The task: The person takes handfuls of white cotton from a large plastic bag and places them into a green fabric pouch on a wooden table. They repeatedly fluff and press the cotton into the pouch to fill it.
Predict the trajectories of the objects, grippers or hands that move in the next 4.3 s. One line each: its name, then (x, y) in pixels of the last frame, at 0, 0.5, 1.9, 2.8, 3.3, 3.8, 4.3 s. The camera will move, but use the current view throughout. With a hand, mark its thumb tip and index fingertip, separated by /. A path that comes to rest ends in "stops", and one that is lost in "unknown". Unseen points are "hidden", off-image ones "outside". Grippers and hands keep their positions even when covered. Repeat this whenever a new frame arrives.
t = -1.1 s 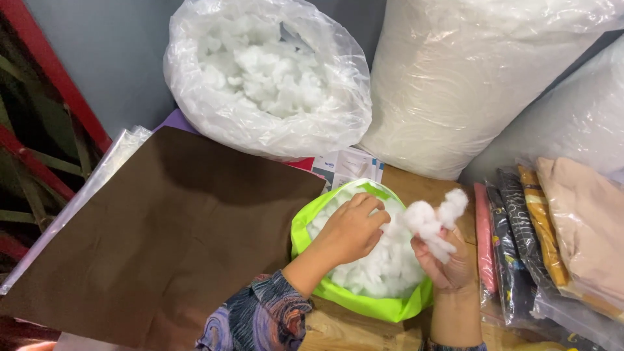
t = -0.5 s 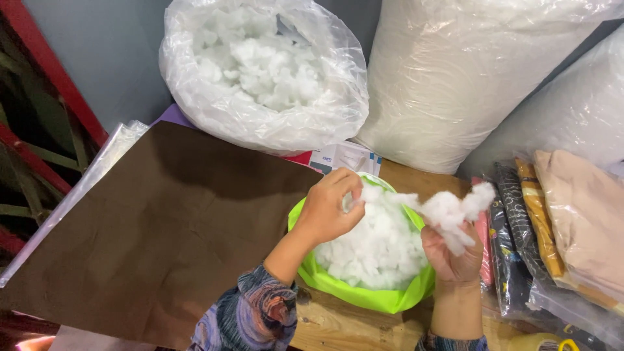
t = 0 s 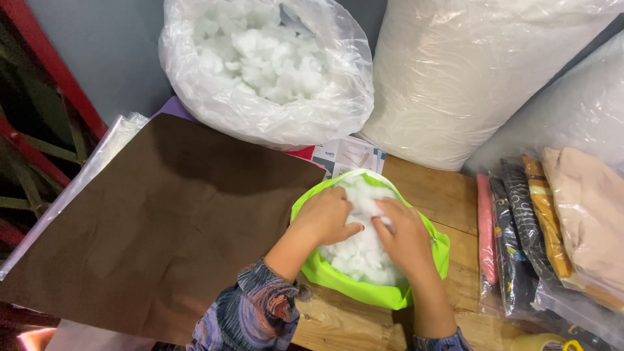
handful of white cotton: (364, 203) (390, 198) (429, 210) (385, 215) (413, 210) (382, 211) hidden
left hand: (359, 225)/(346, 215) (379, 206)/(376, 175) (367, 179)/(367, 179) (378, 212)/(387, 201) (357, 208)/(382, 190) (373, 232)/(376, 223) (377, 241)/(381, 233)
right hand: (376, 221)/(375, 204) (397, 212)/(399, 196) (424, 205)/(428, 194) (393, 220)/(393, 209) (403, 205)/(407, 197) (392, 221)/(396, 210) (419, 198)/(406, 189)

